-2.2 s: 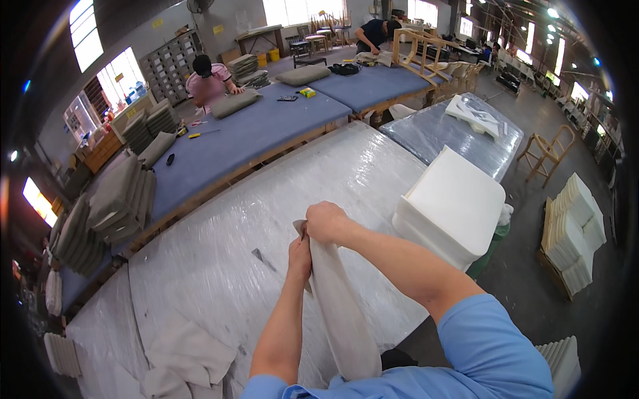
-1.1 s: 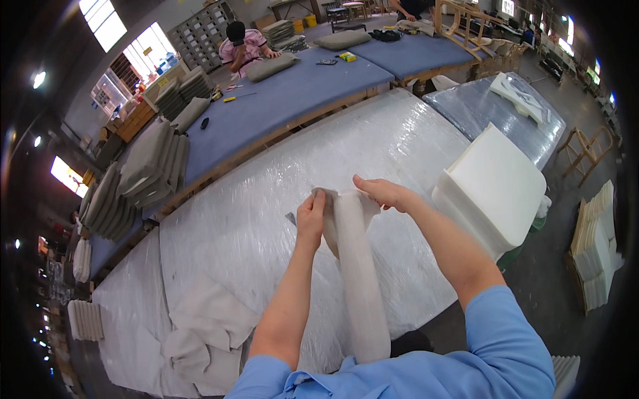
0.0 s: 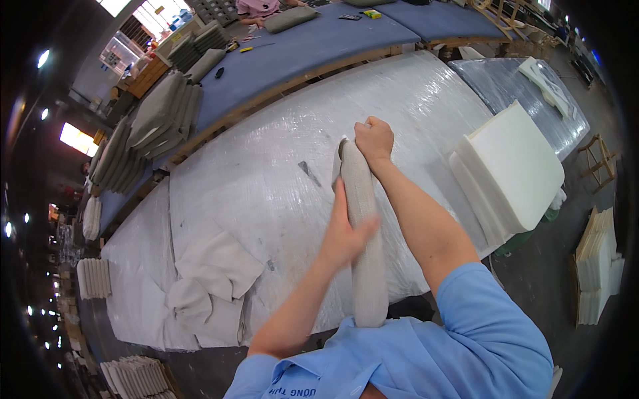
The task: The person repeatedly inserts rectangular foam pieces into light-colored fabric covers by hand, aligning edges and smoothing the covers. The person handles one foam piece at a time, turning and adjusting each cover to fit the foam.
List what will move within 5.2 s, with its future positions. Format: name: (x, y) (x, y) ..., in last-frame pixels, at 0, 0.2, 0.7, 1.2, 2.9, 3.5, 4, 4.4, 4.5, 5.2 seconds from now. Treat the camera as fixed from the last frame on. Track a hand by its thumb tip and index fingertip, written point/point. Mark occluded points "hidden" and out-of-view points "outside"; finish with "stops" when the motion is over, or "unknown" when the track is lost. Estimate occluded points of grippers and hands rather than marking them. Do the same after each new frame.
foam cushion in light gray fabric cover: (364, 227) (353, 233) (353, 242) (361, 240) (386, 225) (384, 227) (383, 229) (382, 231) stops
left hand: (370, 214)/(340, 181) (359, 281)/(335, 243) (331, 269)/(336, 242) (350, 272)/(350, 239) (369, 195)/(363, 175) (371, 209)/(362, 186) (383, 247)/(369, 214) (373, 269)/(369, 236) (372, 279)/(368, 242) (370, 290)/(363, 250)
right hand: (359, 125)/(363, 132) (347, 120)/(354, 130) (377, 257)/(367, 227) (379, 282)/(385, 237) (395, 193)/(393, 171) (393, 204)/(391, 176) (392, 250)/(394, 210) (409, 274)/(403, 230) (395, 293)/(398, 242) (382, 317)/(396, 264)

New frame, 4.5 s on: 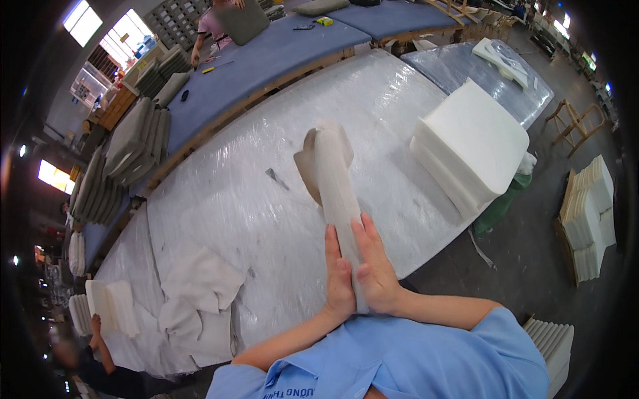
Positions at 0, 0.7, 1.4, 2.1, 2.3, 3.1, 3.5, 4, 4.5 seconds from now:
foam cushion in light gray fabric cover: (341, 213) (340, 210) (332, 201) (331, 197) (338, 197) (336, 198) (328, 200) stops
left hand: (340, 254)/(333, 223) (341, 266)/(330, 232) (332, 242)/(319, 215) (311, 180)/(307, 163) (320, 177)/(311, 158) (296, 129)/(292, 124) (291, 109)/(295, 103) (287, 98)/(296, 98) (309, 91)/(305, 90)
right hand: (363, 262)/(361, 216) (357, 290)/(362, 237) (350, 245)/(355, 206) (336, 175)/(338, 158) (331, 179)/(339, 154) (338, 134)/(335, 127) (319, 109)/(311, 109) (321, 93)/(309, 103) (318, 104)/(316, 101)

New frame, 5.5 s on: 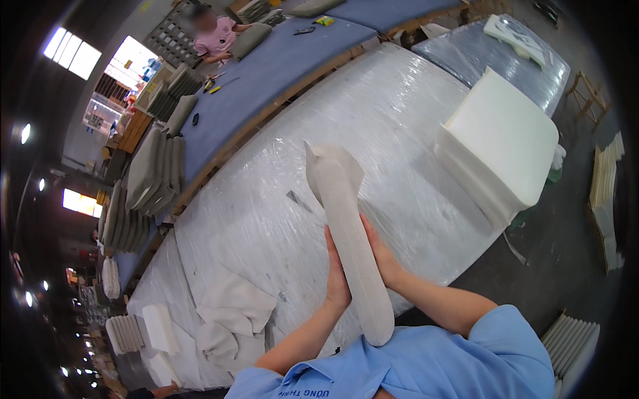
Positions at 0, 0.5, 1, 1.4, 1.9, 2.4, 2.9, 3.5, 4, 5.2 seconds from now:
foam cushion in light gray fabric cover: (352, 243) (344, 255) (342, 261) (341, 251) (372, 234) (384, 263) (303, 309) (324, 283) (342, 284) (346, 269)
left hand: (330, 251)/(326, 226) (306, 255)/(326, 229) (363, 287)/(302, 243) (356, 309)/(315, 282) (331, 291)/(307, 278) (319, 275)/(299, 241) (262, 299)/(254, 259) (301, 304)/(301, 268) (322, 299)/(313, 263) (299, 207)/(307, 191)
right hand: (372, 229)/(359, 215) (373, 216)/(360, 194) (367, 213)/(351, 191) (343, 211)/(336, 207) (434, 152)/(426, 154) (455, 250)/(431, 246) (354, 269)/(344, 254) (342, 278)/(326, 245) (350, 266)/(338, 239) (311, 176)/(316, 187)

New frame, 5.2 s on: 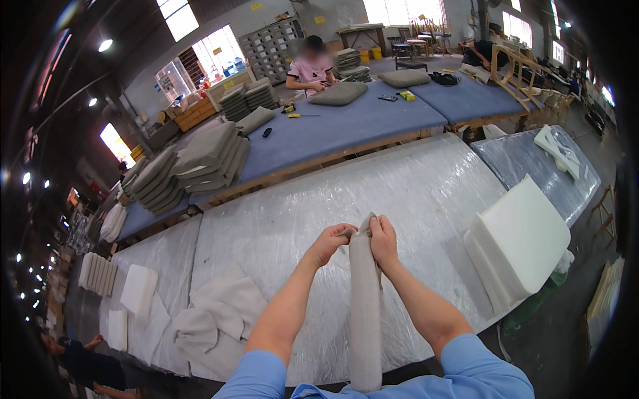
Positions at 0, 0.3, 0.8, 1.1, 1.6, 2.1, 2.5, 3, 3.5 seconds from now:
left hand: (348, 239)/(358, 230) (346, 229)/(356, 229) (358, 217)/(368, 233) (361, 217)/(367, 232) (362, 236)/(355, 243) (345, 224)/(349, 227) (342, 228)/(336, 219) (340, 241)/(340, 228) (350, 262)/(344, 245)
right hand: (370, 218)/(368, 228) (357, 212)/(365, 230) (363, 211)/(367, 228) (363, 213)/(365, 227) (347, 217)/(357, 233) (372, 222)/(368, 212) (359, 234)/(354, 221) (372, 248)/(364, 238) (368, 267)/(365, 248)

